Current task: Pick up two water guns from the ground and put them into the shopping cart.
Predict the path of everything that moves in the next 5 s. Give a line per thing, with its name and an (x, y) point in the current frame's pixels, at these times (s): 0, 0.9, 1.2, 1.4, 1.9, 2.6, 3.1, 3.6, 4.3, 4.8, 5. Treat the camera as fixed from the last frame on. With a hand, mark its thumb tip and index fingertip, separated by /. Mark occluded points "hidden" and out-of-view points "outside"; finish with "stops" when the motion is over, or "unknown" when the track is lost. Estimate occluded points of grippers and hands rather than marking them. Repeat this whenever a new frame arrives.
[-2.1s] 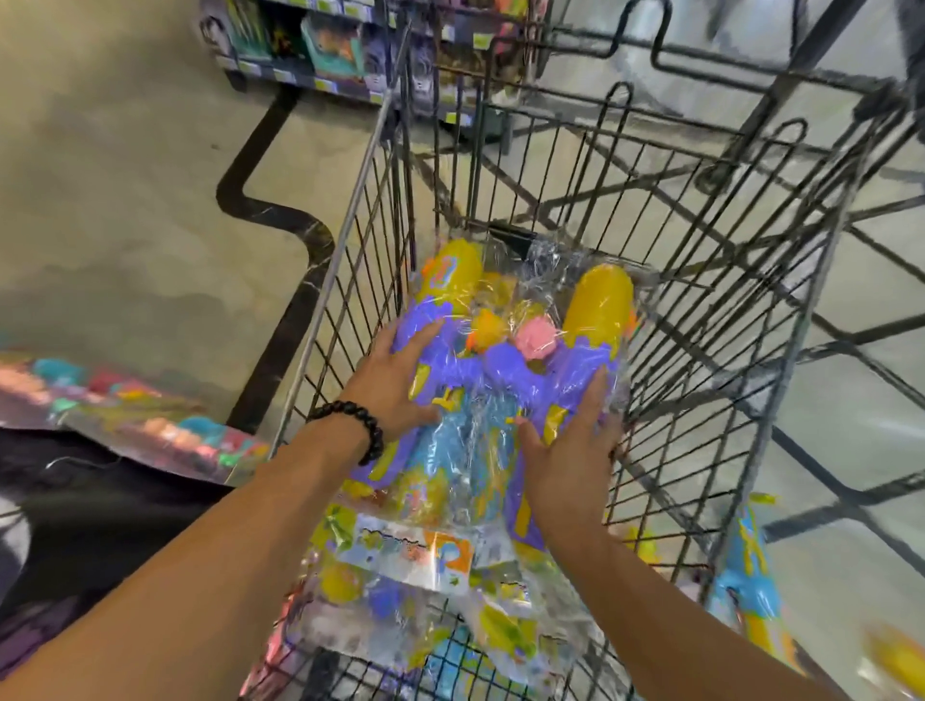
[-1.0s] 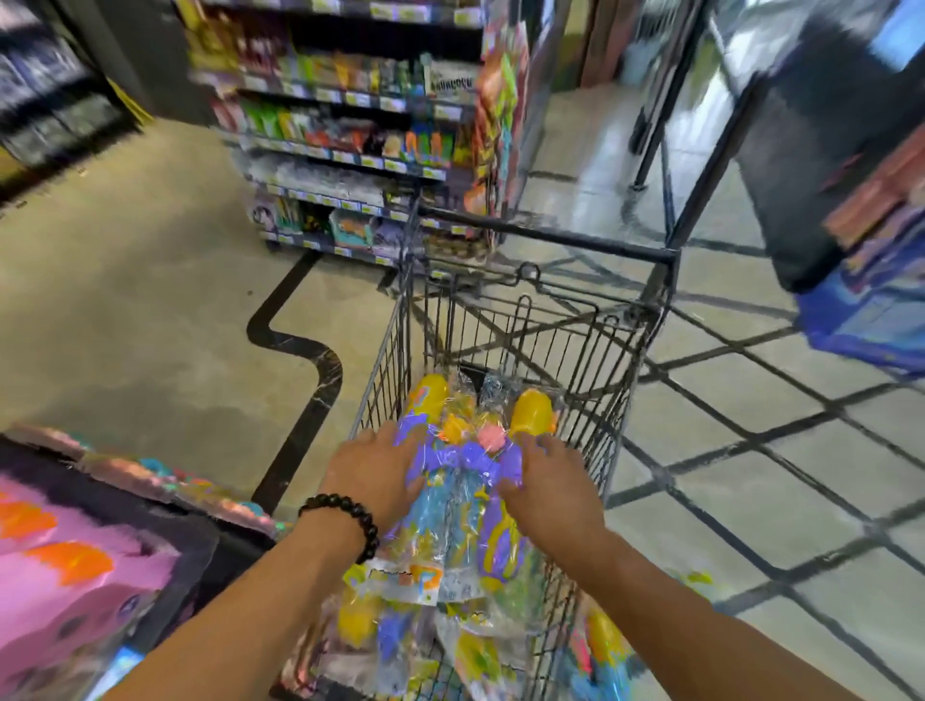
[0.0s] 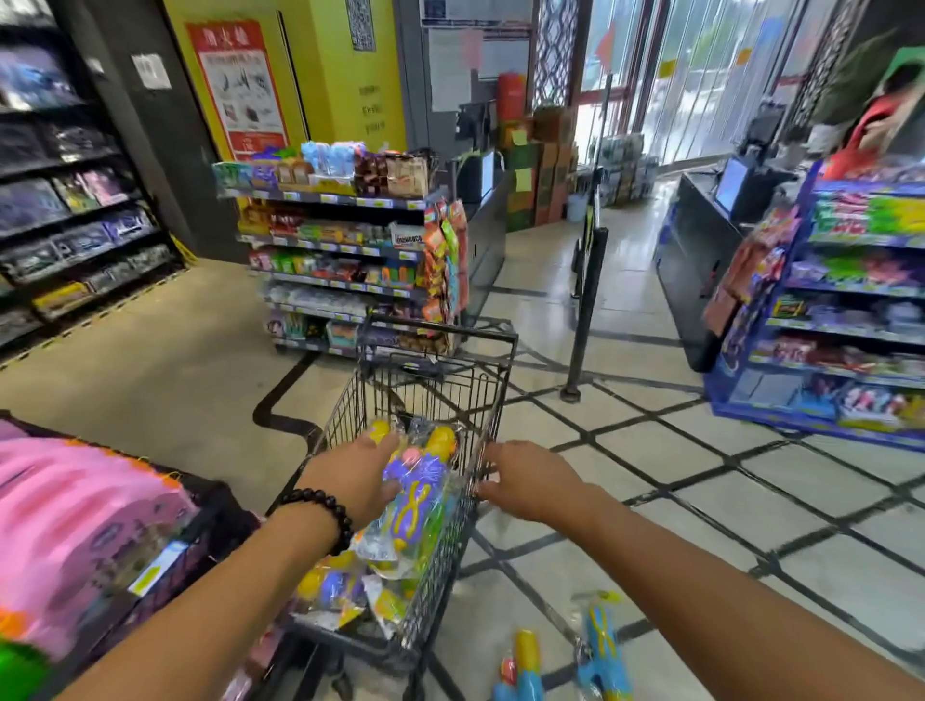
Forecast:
left hand: (401, 474)/(399, 428) outside outside outside unknown
right hand: (474, 477)/(484, 465) outside outside outside unknown

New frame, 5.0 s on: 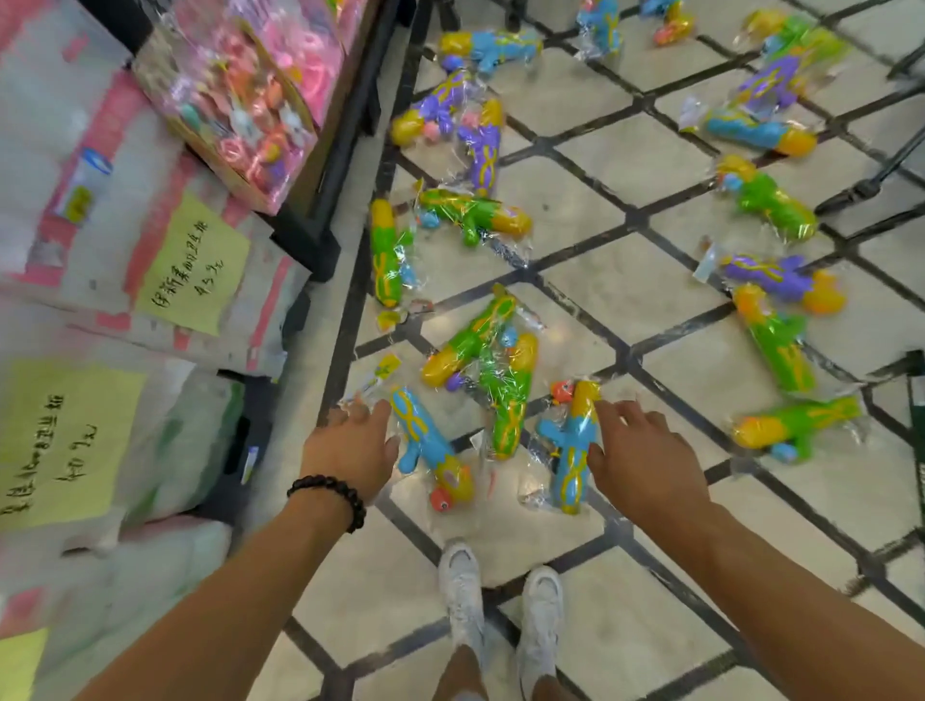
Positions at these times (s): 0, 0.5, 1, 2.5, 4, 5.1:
blue and yellow water gun: (429, 444) (429, 444) (432, 441) (419, 441) (485, 353) outside
blue and yellow water gun: (575, 445) (575, 445) (575, 445) (576, 438) (677, 396) outside
left hand: (394, 433)/(383, 403) (443, 450)/(431, 426) (460, 447)/(431, 419) (441, 462)/(423, 432) (515, 387)/(504, 321) outside
right hand: (591, 444)/(598, 404) (566, 459)/(576, 434) (550, 457)/(573, 424) (549, 448)/(583, 413) (633, 405)/(725, 330) unknown

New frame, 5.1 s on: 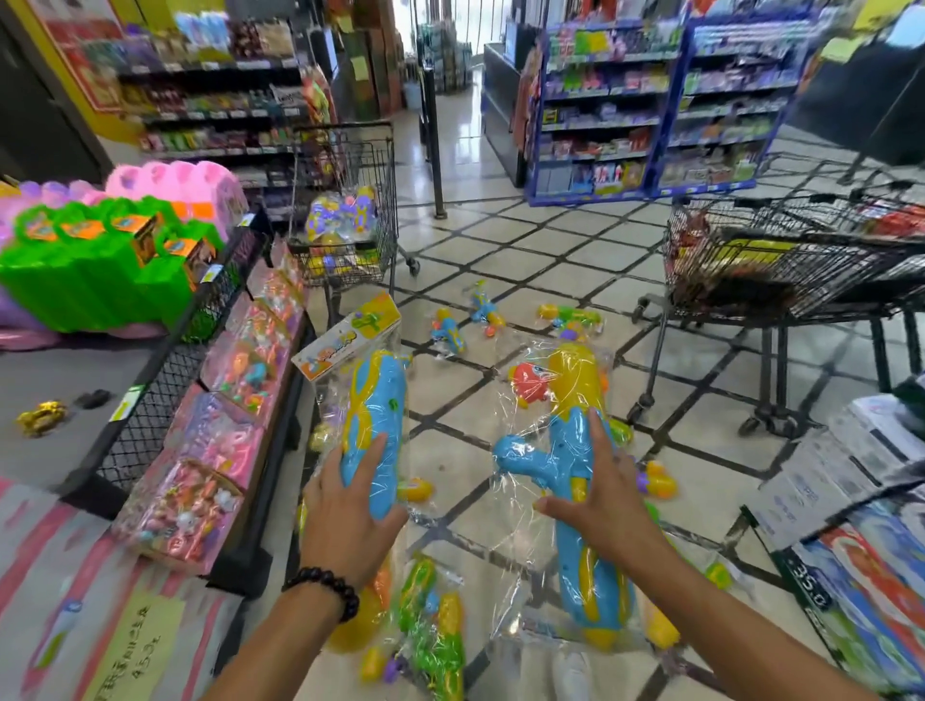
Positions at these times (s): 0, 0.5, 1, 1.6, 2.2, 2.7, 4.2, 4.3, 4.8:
blue and yellow water gun: (369, 484) (422, 342) (405, 265) (346, 218) (325, 183) (315, 179) (322, 215) stops
blue and yellow water gun: (584, 491) (580, 309) (525, 233) (449, 177) (406, 156) (372, 157) (357, 197) stops
left hand: (402, 505)/(377, 433) (459, 330)/(441, 276) (432, 247)/(414, 210) (370, 195)/(351, 167) (345, 160)/(331, 137) (326, 158)/(314, 142) (333, 201)/(321, 190) stops
right hand: (536, 501)/(595, 406) (552, 307)/(585, 237) (500, 228)/(520, 177) (428, 172)/(441, 131) (390, 149)/(400, 119) (356, 151)/(366, 125) (344, 197)/(351, 175) stops

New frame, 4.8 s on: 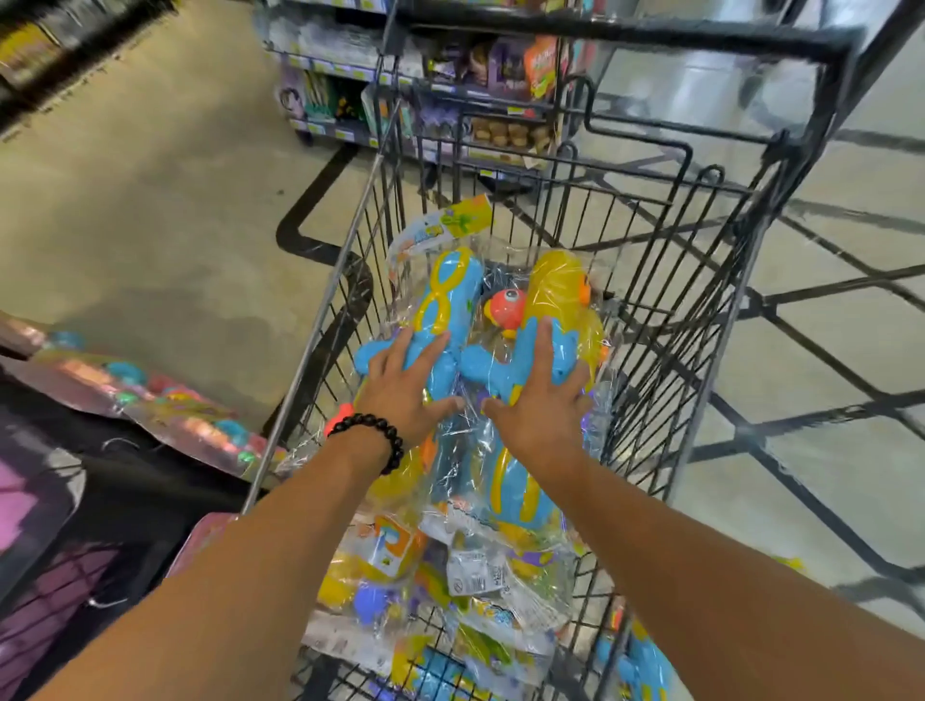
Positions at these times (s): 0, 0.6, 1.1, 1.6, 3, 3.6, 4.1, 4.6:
left hand: (461, 397)/(442, 330) (416, 427)/(407, 364) unknown
right hand: (486, 398)/(551, 319) (537, 418)/(537, 357) unknown

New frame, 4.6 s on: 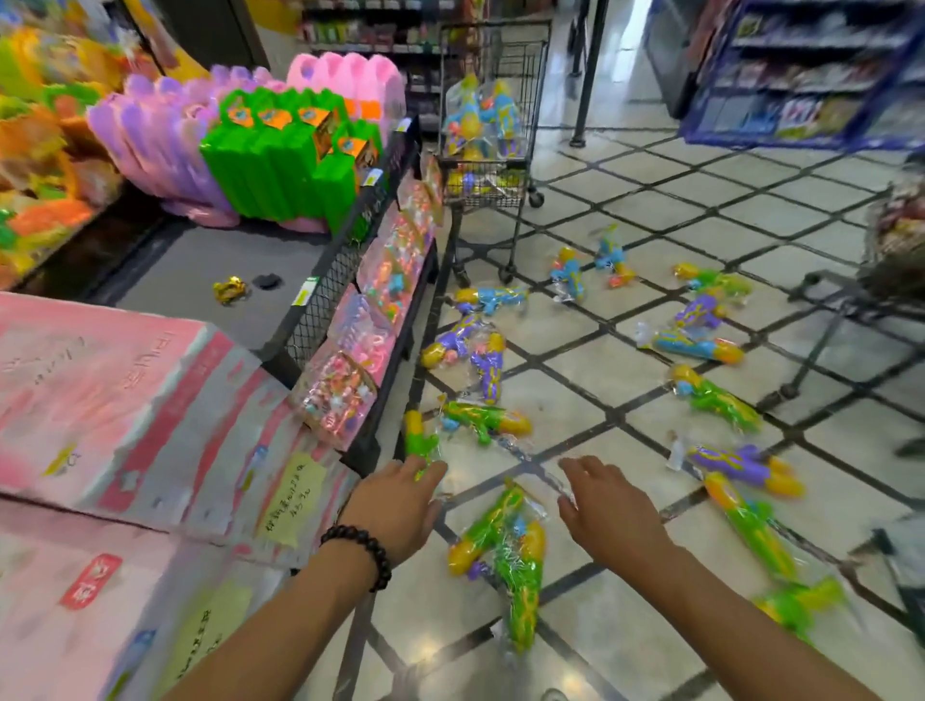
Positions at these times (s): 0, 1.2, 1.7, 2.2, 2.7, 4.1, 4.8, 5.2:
green water gun with purple ornament: (487, 528) (487, 528) (491, 526) (491, 526) (470, 536) (421, 356) (509, 265) (565, 207)
green water gun with blue ornament: (526, 582) (526, 582) (526, 581) (525, 581) (528, 592) (618, 447) (724, 320) (781, 234)
left hand: (438, 499)/(442, 467) (463, 570)/(469, 544) (477, 560)/(482, 531) (488, 559)/(487, 524) (473, 568)/(465, 529) (432, 404)/(392, 321) (540, 290)/(501, 221) (604, 222)/(571, 158)
right hand: (559, 494)/(559, 458) (515, 599)/(527, 572) (505, 593)/(527, 568) (501, 593)/(525, 561) (502, 603)/(532, 567) (566, 455)/(654, 376) (676, 320)/(777, 247) (746, 230)/(823, 167)

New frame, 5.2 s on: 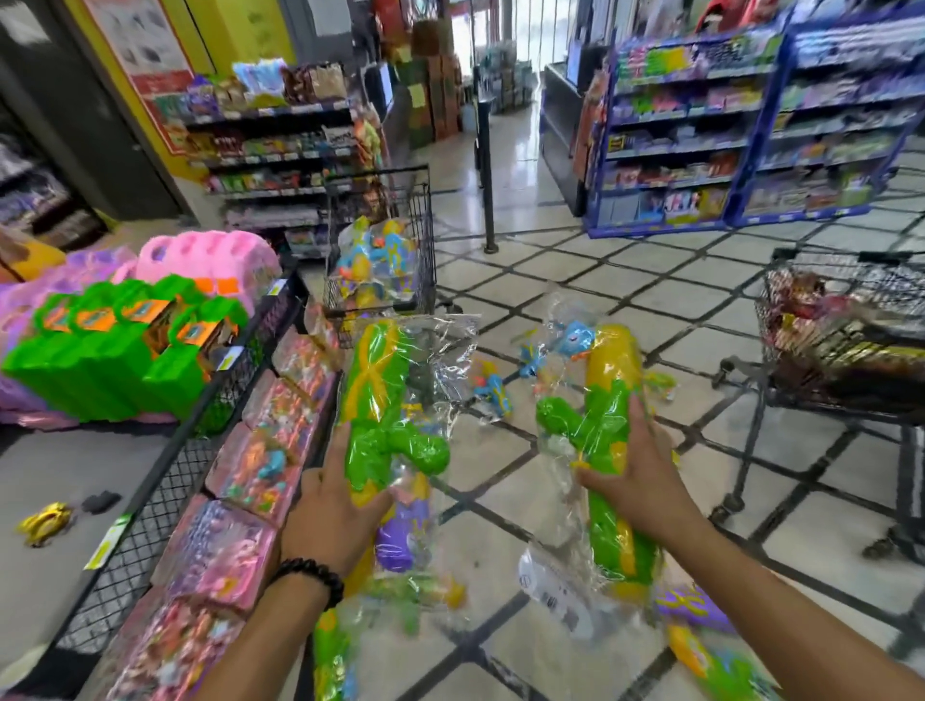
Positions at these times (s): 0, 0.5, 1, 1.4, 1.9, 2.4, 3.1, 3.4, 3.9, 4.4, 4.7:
green water gun with purple ornament: (369, 448) (384, 327) (370, 270) (350, 228) (332, 219) (312, 211) (321, 209) (334, 217) (344, 227) (343, 236) (340, 237)
green water gun with blue ornament: (617, 457) (569, 316) (510, 249) (475, 214) (429, 200) (400, 195) (392, 202) (391, 210) (388, 220) (381, 221) (379, 220)
left hand: (398, 485)/(342, 417) (406, 346)/(361, 302) (390, 286)/(353, 251) (372, 244)/(333, 215) (350, 229)/(316, 207) (327, 222)/(299, 202) (332, 221)/(311, 201) (344, 226)/(324, 210) (352, 235)/(336, 222) (350, 244)/(334, 233) (348, 243)/(331, 233)
right hand: (571, 467)/(636, 385) (535, 321)/(567, 263) (485, 258)/(506, 212) (458, 222)/(475, 182) (415, 210)/(426, 173) (388, 203)/(400, 173) (380, 208)/(395, 183) (380, 218)/(394, 190) (375, 228)/(393, 205) (370, 228)/(382, 208) (368, 228)/(380, 207)

